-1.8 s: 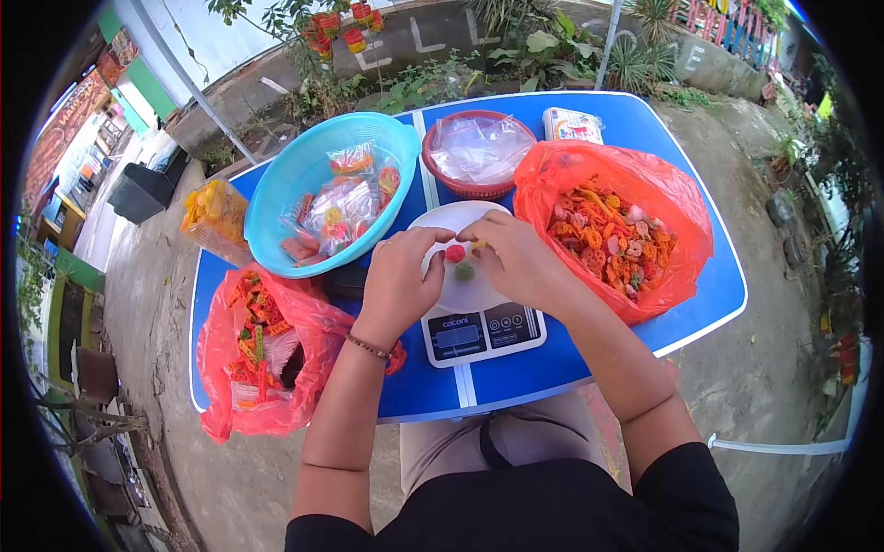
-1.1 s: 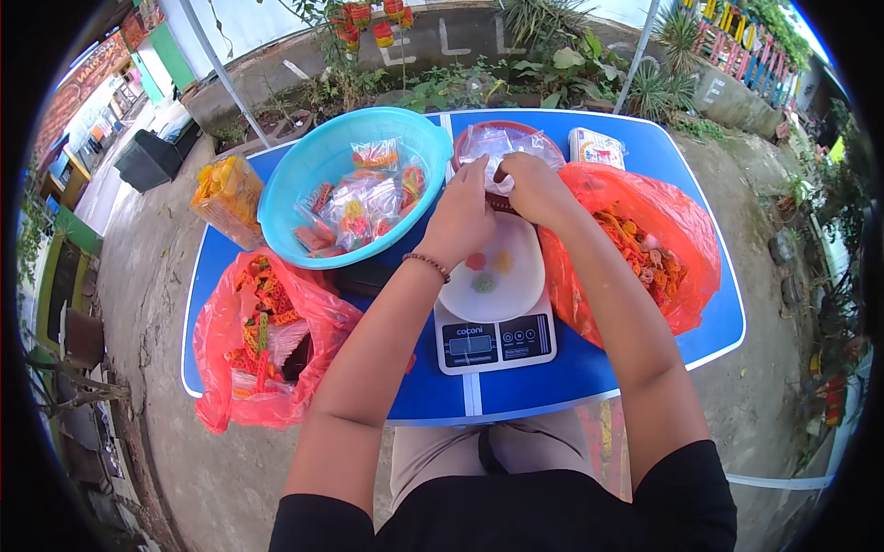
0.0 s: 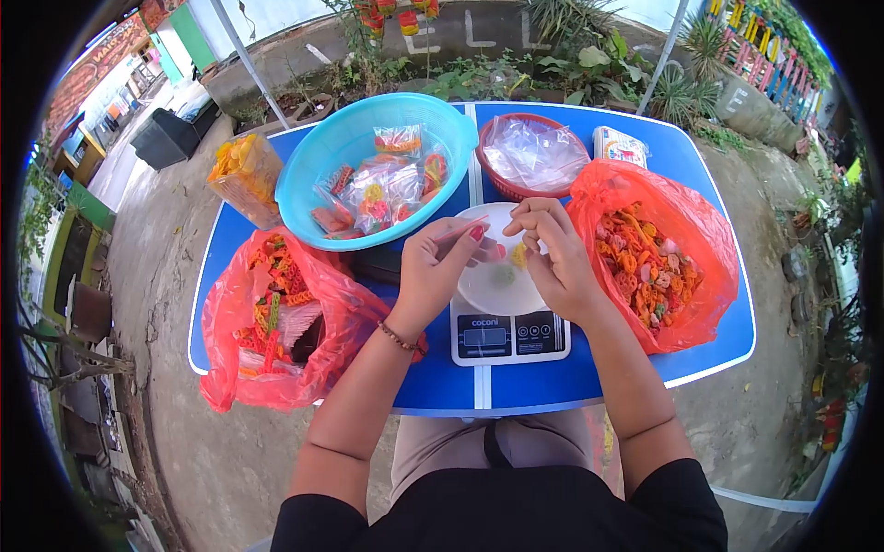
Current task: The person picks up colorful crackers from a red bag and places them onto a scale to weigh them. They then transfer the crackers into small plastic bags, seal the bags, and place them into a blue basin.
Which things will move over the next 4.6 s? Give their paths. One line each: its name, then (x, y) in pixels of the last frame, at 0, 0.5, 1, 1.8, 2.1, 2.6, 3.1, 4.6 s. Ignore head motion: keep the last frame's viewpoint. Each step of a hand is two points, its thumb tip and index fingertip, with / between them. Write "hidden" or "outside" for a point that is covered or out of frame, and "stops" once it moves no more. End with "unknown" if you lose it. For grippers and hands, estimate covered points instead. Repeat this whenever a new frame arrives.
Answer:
red round cracker: (497, 253) (497, 253) (497, 253) (497, 253) (497, 253) (497, 253) (497, 253) (515, 287)
small clear zip bag: (495, 240) (481, 266) (493, 284) (493, 279) (503, 287) (492, 292) (477, 269) (494, 268)
left hand: (476, 229)/(487, 225) (472, 266)/(467, 261) (486, 289)/(490, 272) (478, 281)/(495, 257) (494, 303)/(503, 263) (503, 316)/(503, 269) (486, 274)/(463, 231) (502, 283)/(479, 234)
right hand: (535, 257)/(511, 235) (516, 276)/(503, 272) (513, 291)/(501, 286) (514, 287)/(503, 276) (513, 293)/(511, 281) (506, 301)/(502, 290) (510, 288)/(511, 267) (527, 259)/(523, 243)

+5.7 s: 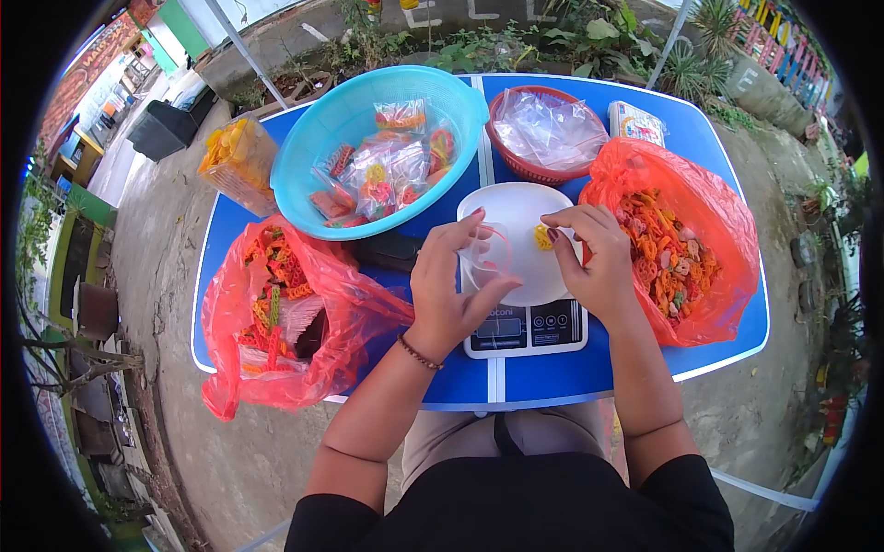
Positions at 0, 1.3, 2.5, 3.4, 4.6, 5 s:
red round cracker: (488, 269) hidden hidden (509, 271) (510, 282) (510, 285)
yellow cracker: (544, 237) (494, 255) hidden hidden hidden hidden
small clear zip bag: (488, 257) (481, 258) (516, 267) (498, 262) (513, 275) (518, 281)
left hand: (525, 280)/(483, 216) (502, 259)/(468, 228) (504, 261)/(520, 249) (496, 260)/(493, 238) (501, 260)/(498, 259) (516, 272)/(510, 269)
right hand: (558, 237)/(550, 221) (520, 274)/(519, 257) (521, 274)/(520, 263) (518, 266)/(524, 244) (536, 265)/(536, 259) (536, 278)/(538, 273)

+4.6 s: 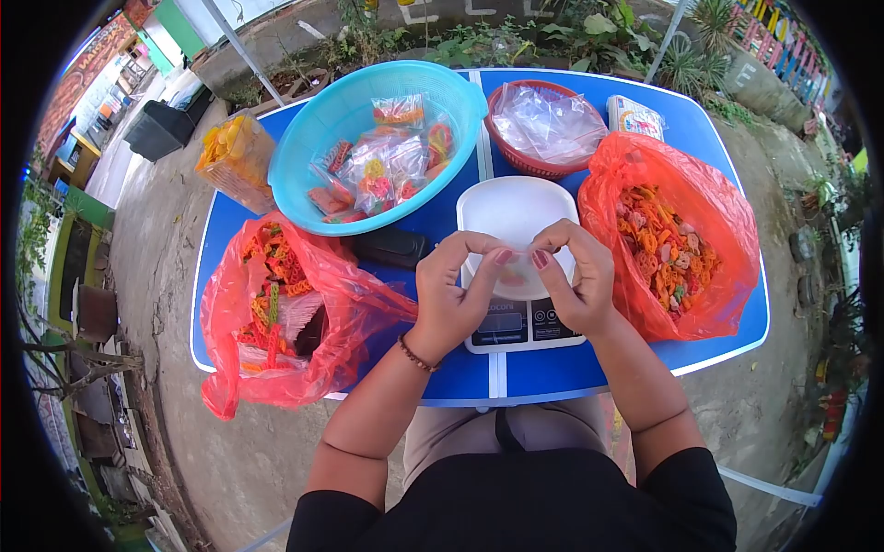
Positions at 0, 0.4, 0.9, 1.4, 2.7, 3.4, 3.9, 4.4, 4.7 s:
small clear zip bag: (514, 269) (519, 275) (517, 273) (522, 213) (404, 168) hidden hidden hidden hidden
left hand: (502, 254)/(499, 253) (517, 266)/(511, 263) (501, 259)/(500, 257) (496, 246)/(484, 218) (418, 213)/(396, 177) (649, 281)/(653, 262) (639, 270)/(632, 271) (609, 278)/(612, 269) (617, 276)/(619, 270)
right hand: (537, 259)/(537, 253) (537, 272)/(539, 267) (530, 259)/(542, 264) (534, 245)/(560, 198) (412, 202)/(406, 167) (703, 224)/(702, 204) (687, 286)/(682, 267) (654, 284)/(651, 275) (658, 277)/(660, 267)

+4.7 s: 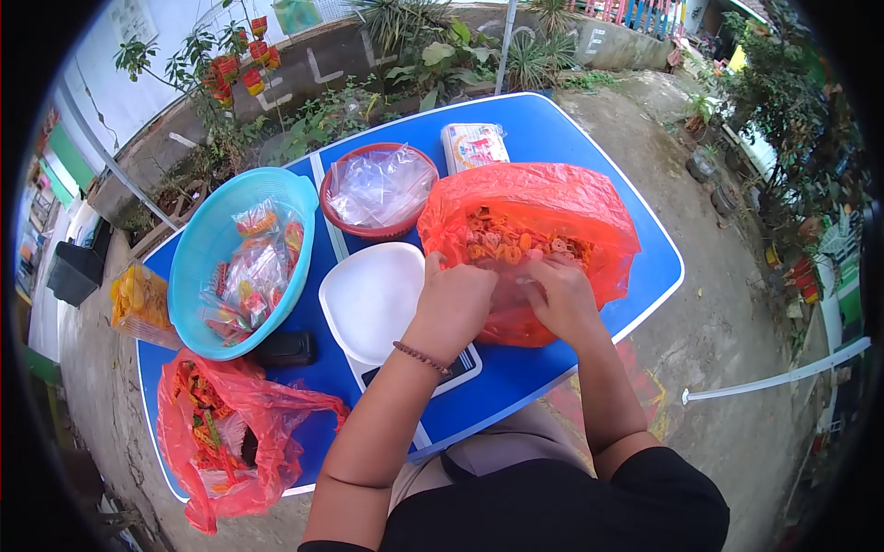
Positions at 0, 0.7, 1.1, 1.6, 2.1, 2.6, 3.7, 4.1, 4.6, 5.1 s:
orange round cracker: hidden (396, 294) (377, 310) stops
pink cracker: hidden hidden hidden hidden hidden hidden (442, 266) (378, 288) stops
left hand: (486, 301)/(486, 294) (389, 293)/(390, 280) (369, 299)/(375, 283) (485, 282)/(493, 274) (484, 319)/(484, 312) (483, 323)/(482, 315) (432, 270)/(432, 255) (370, 290)/(367, 279) (364, 239)/(365, 210) (386, 245)/(375, 214)
right hand: (527, 284)/(524, 276) (437, 295)/(421, 287) (411, 301)/(405, 291) (529, 293)/(523, 278) (516, 315)/(512, 299) (539, 286)/(538, 277) (457, 276)/(450, 257) (392, 284)/(386, 275) (400, 226)/(387, 214) (404, 225)/(392, 223)

